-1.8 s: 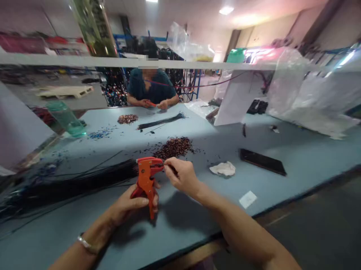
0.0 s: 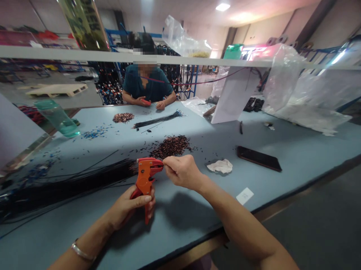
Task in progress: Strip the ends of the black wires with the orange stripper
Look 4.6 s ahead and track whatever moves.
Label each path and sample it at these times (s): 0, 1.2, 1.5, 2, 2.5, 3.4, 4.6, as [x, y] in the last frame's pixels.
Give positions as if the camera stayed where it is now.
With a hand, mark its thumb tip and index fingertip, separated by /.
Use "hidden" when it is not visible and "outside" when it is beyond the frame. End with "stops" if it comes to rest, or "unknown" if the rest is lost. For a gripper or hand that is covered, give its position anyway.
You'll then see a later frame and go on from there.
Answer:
orange wire stripper: [145, 180] [145, 180] [144, 181] [143, 180] [137, 174] [142, 178] [143, 179]
left hand: [153, 198]/[152, 198] [155, 198]/[151, 201] [156, 198]/[151, 200] [154, 195]/[148, 198] [147, 190]/[149, 187] [148, 199]/[155, 190] [149, 203]/[157, 191]
right hand: [168, 165]/[167, 170] [168, 165]/[168, 170] [167, 165]/[166, 170] [165, 165]/[163, 168] [166, 161]/[163, 160] [164, 169]/[161, 171] [165, 165]/[162, 168]

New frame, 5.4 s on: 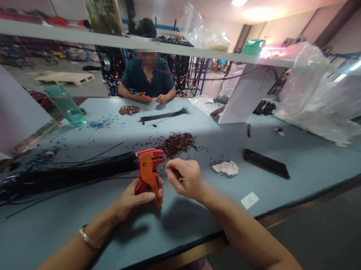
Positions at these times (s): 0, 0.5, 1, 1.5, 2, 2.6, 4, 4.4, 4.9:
orange wire stripper: [148, 172] [151, 179] [161, 180] [161, 179] [160, 179] [157, 177] [149, 174] stops
thin black wire: [169, 169] [167, 167] hidden hidden hidden [176, 196] [170, 158] stops
left hand: [154, 195]/[162, 183] [155, 186]/[156, 173] [150, 182]/[153, 171] [151, 182]/[152, 170] [148, 182]/[152, 174] [152, 180]/[150, 182] [154, 196]/[161, 187] stops
right hand: [169, 170]/[167, 173] [164, 167]/[164, 171] [160, 175]/[163, 175] [157, 177]/[162, 177] [158, 179]/[160, 178] [159, 179]/[162, 180] [171, 158]/[169, 162] [173, 159]/[167, 162] [171, 159]/[170, 162]

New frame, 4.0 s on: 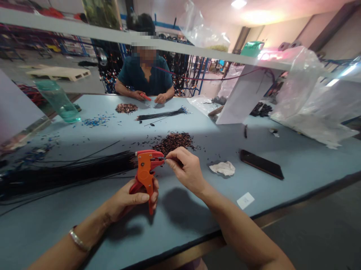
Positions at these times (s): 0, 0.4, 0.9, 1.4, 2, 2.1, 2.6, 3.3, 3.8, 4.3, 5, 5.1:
orange wire stripper: [146, 174] [145, 174] [146, 174] [145, 174] [146, 175] [145, 175] [145, 176] [145, 173] [130, 162] [137, 168] [156, 178] [157, 179]
thin black wire: [168, 158] [167, 159] [167, 158] [167, 159] [167, 159] [167, 159] [168, 159] [169, 160] [169, 161] [174, 181] [176, 190] [178, 191]
left hand: [150, 197]/[158, 187] [149, 198]/[157, 188] [149, 199]/[157, 188] [150, 198]/[158, 187] [150, 199]/[158, 190] [151, 199]/[157, 190] [155, 196]/[151, 196] [156, 192]/[148, 193] [144, 178]/[146, 171] [154, 187]/[153, 183] [151, 183]/[151, 172] [150, 182]/[150, 172]
right hand: [168, 158]/[166, 162] [170, 160]/[164, 162] [169, 159]/[167, 163] [169, 159]/[167, 163] [169, 160]/[167, 163] [169, 159]/[167, 163] [169, 160]/[167, 164] [168, 161]/[166, 164] [169, 160]/[167, 163] [164, 164]/[162, 168] [158, 173]/[161, 175] [157, 175]/[159, 175]

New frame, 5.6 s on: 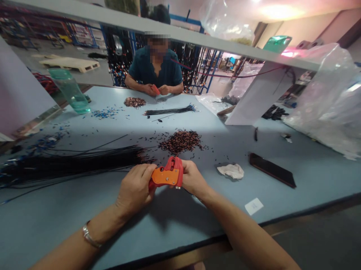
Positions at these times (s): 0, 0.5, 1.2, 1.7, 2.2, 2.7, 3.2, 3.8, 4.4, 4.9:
orange wire stripper: [166, 175] [164, 175] [159, 171] [142, 164] [142, 165] [144, 164] [154, 172] stops
thin black wire: [193, 197] [193, 196] [178, 173] [172, 163] [172, 163] [174, 157] [179, 157] [179, 159] stops
left hand: [156, 178]/[157, 168] [155, 178]/[158, 173] [158, 177]/[153, 178] [156, 182]/[154, 178] [154, 182]/[153, 176] [148, 184]/[156, 176] [154, 200]/[163, 190] [156, 201]/[163, 189] [155, 200]/[163, 191] [158, 197]/[160, 192]
right hand: [168, 177]/[168, 176] [171, 177]/[168, 177] [165, 173]/[165, 175] [171, 162]/[170, 164] [171, 163]/[171, 169] [175, 157]/[171, 161] [181, 157]/[175, 159] [181, 159]/[176, 163] stops

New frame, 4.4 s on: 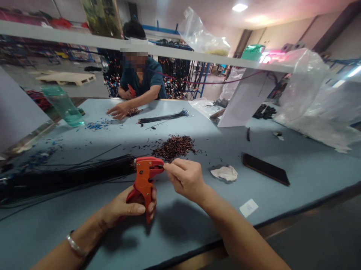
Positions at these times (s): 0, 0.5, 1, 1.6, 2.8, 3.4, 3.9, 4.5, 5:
orange wire stripper: [143, 181] [144, 182] [144, 181] [144, 181] [136, 171] [137, 174] [158, 188] [156, 185] [160, 188]
thin black wire: [165, 168] [166, 168] [167, 167] [167, 166] [170, 161] [166, 167] hidden hidden hidden
left hand: [145, 211]/[154, 200] [149, 207]/[152, 201] [151, 205]/[151, 202] [153, 203]/[150, 203] [145, 189]/[147, 188] [152, 192]/[153, 186] [152, 191]/[152, 180] stops
right hand: [170, 168]/[164, 171] [170, 166]/[166, 172] [171, 166]/[168, 172] [172, 166]/[168, 171] [173, 162]/[169, 165] [166, 167]/[164, 171] [160, 180]/[164, 184] [159, 181]/[161, 185] [158, 183]/[158, 184]

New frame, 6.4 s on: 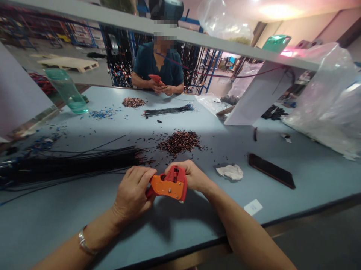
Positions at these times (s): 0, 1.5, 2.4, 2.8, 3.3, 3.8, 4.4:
orange wire stripper: [168, 186] [145, 167] [152, 175] stops
left hand: [154, 185]/[158, 173] [151, 180]/[157, 180] [150, 195]/[164, 193] [151, 198]/[164, 194] [155, 199]/[162, 197] [160, 197]/[156, 199] [161, 195]/[153, 201]
right hand: [169, 179]/[167, 181] [171, 162]/[169, 163] [176, 162]/[172, 163] [178, 164]/[172, 166] [180, 166]/[175, 170] stops

